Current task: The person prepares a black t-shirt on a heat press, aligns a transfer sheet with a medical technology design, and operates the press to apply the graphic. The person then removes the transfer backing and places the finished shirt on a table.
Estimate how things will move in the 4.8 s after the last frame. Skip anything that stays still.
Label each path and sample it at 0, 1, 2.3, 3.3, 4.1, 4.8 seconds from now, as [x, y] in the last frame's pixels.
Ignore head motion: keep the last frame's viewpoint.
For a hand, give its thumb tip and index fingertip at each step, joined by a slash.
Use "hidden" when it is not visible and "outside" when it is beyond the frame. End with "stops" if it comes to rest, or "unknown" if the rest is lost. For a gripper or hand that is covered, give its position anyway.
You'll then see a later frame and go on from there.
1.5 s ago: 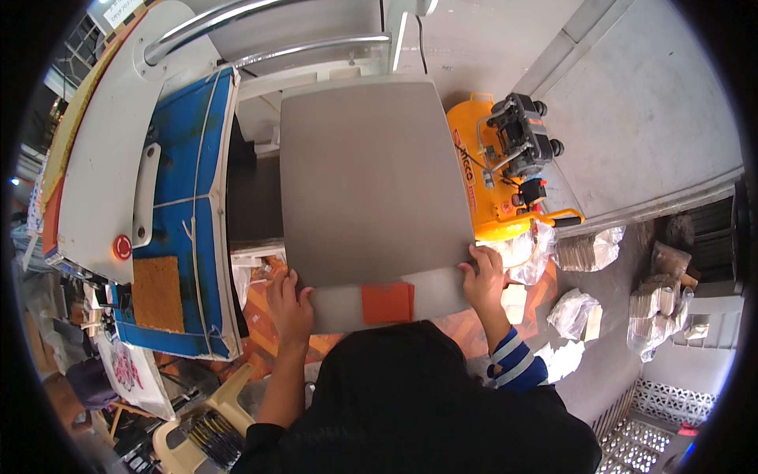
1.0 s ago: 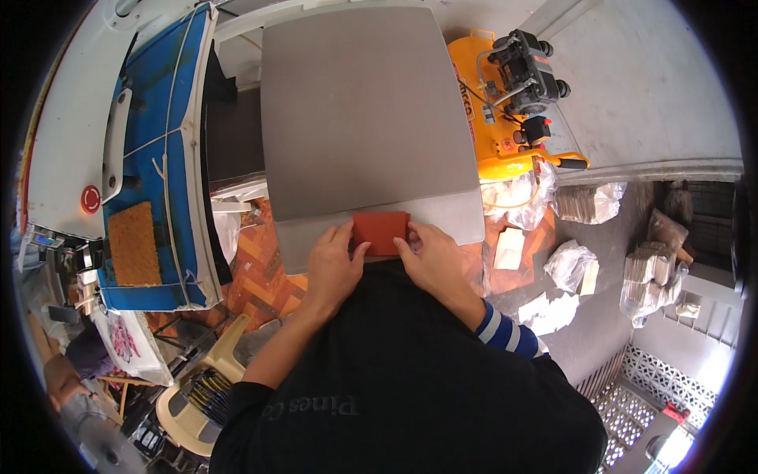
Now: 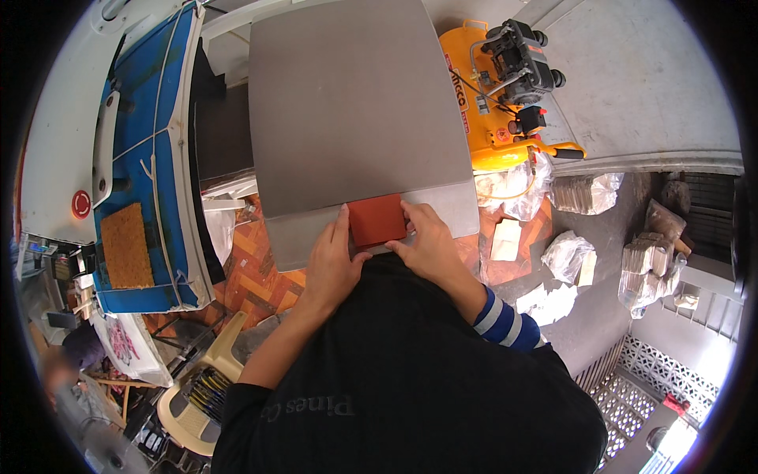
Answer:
small red rubber pad: [377, 220] [376, 219] [392, 232] [392, 232] hidden hidden
blue and white heat press head: [110, 154] [110, 154] [110, 154] [127, 191] [207, 97] [108, 128]
left hand: [365, 251]/[349, 213] [360, 249]/[360, 223] [327, 281]/[313, 252] [297, 345]/[296, 345] [170, 299]/[180, 297] [83, 139]/[83, 140]
right hand: [392, 241]/[403, 201] [393, 227]/[403, 207] [408, 152]/[422, 147] [98, 229]/[75, 193] [250, 190]/[308, 176] [107, 161]/[128, 157]

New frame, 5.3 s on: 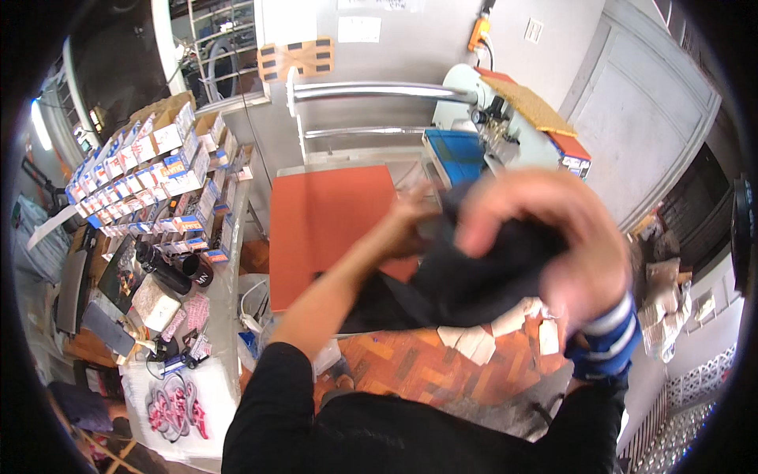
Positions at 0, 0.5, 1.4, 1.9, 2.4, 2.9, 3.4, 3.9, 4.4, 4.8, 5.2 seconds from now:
black t-shirt: [468, 273] [525, 343] [372, 325] [368, 356] [369, 369] [354, 268] [356, 279] [354, 274] [353, 269] [353, 269] [359, 268]
left hand: [437, 227]/[444, 206] [449, 349]/[460, 336] [253, 312]/[252, 313] [242, 324]/[243, 316] [203, 306]/[204, 305] [261, 190]/[258, 188] [273, 174]/[271, 177] [332, 184]/[330, 173] [286, 288]/[277, 273] [263, 309]/[267, 312] [268, 311]/[273, 312]
right hand: [508, 294]/[472, 242] [571, 349]/[594, 308] [472, 288]/[469, 279] [468, 305]/[471, 297] [509, 290]/[513, 279] [432, 173]/[429, 172] [412, 164]/[416, 169] [346, 186]/[354, 172] [420, 275]/[430, 265] [442, 291]/[437, 299] [449, 291]/[444, 297]

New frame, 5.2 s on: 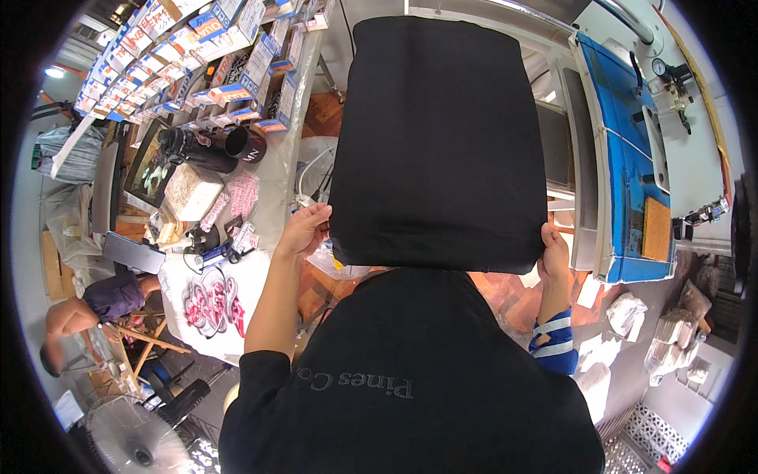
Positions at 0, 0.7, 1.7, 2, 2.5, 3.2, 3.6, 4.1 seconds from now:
black t-shirt: [438, 148] [443, 134] [425, 139] [436, 137] [442, 125] [435, 135] [438, 136] [442, 131]
left hand: [327, 206]/[332, 206] [338, 103]/[370, 115] [333, 44]/[332, 53] [343, 42]/[341, 51] [371, 28]/[368, 19] [354, 32]/[347, 41] [355, 26]/[348, 35] [434, 45]/[437, 38]
right hand: [543, 224]/[535, 226] [542, 137]/[516, 140] [523, 66]/[522, 78] [531, 72]/[531, 84] [510, 52]/[517, 49] [517, 53]/[521, 60] [518, 48]/[521, 55] [449, 51]/[449, 40]

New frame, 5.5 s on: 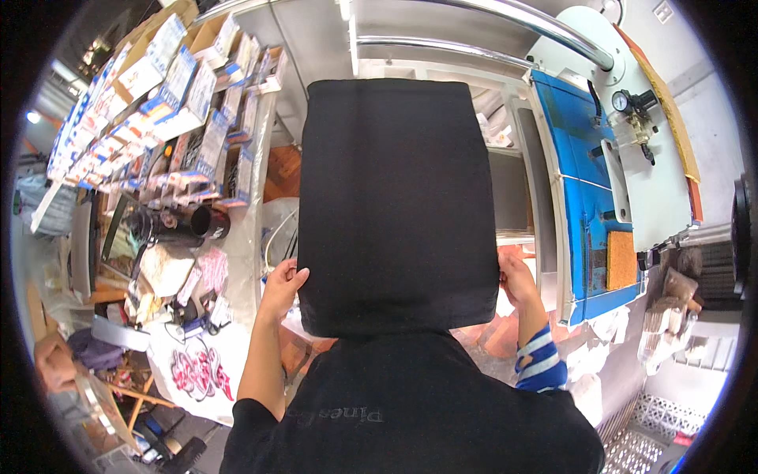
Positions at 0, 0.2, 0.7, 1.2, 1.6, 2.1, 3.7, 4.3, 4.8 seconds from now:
blue corded handheld tool: hidden hidden [192, 328] [192, 328] [196, 324] [194, 313] stops
left hand: [302, 266]/[304, 262] [288, 279]/[291, 277] [294, 274]/[302, 271] [265, 316]/[257, 316] [199, 314]/[189, 331] [210, 300]/[191, 317] [241, 399]/[255, 408] [249, 396]/[252, 404] [252, 406]/[249, 419]
right hand: [497, 258]/[490, 259] [492, 261]/[484, 253] [505, 261]/[493, 257] [515, 245]/[522, 247] [446, 251]/[450, 224] [443, 249]/[448, 225] [446, 239]/[456, 213] [445, 238]/[453, 213] [442, 238]/[450, 213]

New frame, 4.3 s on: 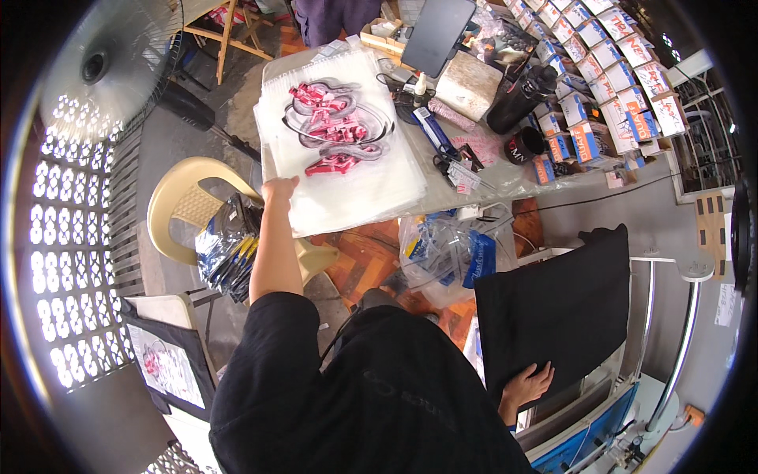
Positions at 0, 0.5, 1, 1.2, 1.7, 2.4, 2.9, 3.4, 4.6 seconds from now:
medical technology transfer sheet: [338, 136] [332, 141] [333, 138] [336, 138] [325, 120] [588, 368] [583, 347] [569, 332] [575, 325]
left hand: [300, 181]/[285, 183] [300, 192]/[275, 187] [288, 184]/[280, 188] [290, 172]/[285, 177] [270, 121]/[267, 130] [630, 328]/[622, 318] [557, 300]/[553, 296] [524, 301]/[528, 291] [522, 300]/[540, 293]
right hand: [536, 365]/[550, 364] [536, 364]/[550, 362] [535, 363]/[549, 362] [535, 363]/[549, 362] [539, 360]/[552, 356] [609, 381]/[603, 369] [586, 381]/[599, 380] [546, 376]/[555, 381] [527, 373]/[546, 372]

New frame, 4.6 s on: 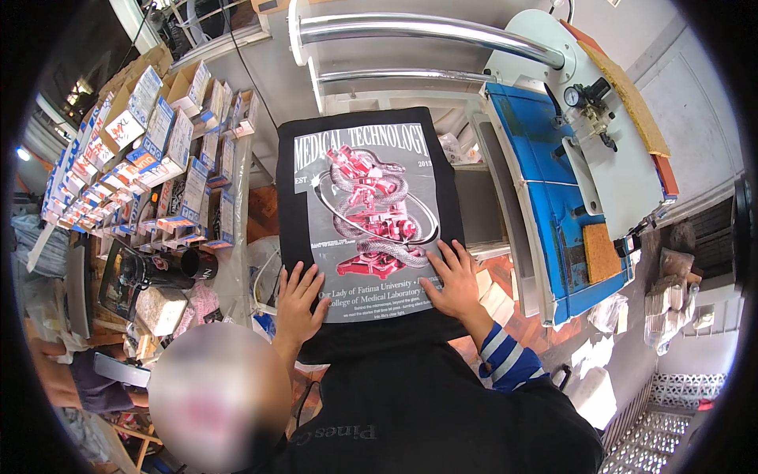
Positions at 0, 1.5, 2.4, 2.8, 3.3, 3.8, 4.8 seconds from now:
left hand: [327, 300]/[322, 277] [326, 300]/[322, 277] [325, 298]/[321, 275] [276, 275]/[286, 283] [272, 297]/[275, 293] [275, 297]/[277, 294] [326, 306]/[320, 292]
right hand: [425, 281]/[430, 253] [430, 280]/[431, 257] [429, 277]/[432, 255] [465, 259]/[460, 262] [482, 272]/[485, 263] [487, 270]/[489, 264] [441, 290]/[444, 277]

